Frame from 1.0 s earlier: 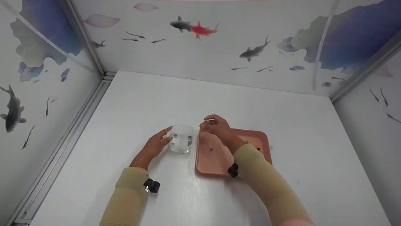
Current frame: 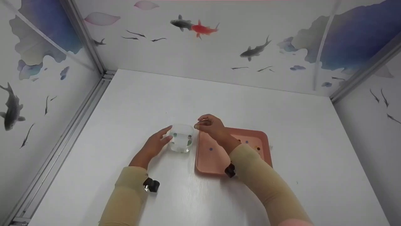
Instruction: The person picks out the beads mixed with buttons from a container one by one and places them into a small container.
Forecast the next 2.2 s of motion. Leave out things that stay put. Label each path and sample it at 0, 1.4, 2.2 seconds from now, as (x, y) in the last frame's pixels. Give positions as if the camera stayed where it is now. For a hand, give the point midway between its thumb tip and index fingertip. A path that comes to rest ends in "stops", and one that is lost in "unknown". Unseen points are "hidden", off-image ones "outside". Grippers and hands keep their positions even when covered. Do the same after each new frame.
small pale bead: (195, 127) (187, 129) (182, 131)
right hand: (199, 125) (191, 127) (186, 128)

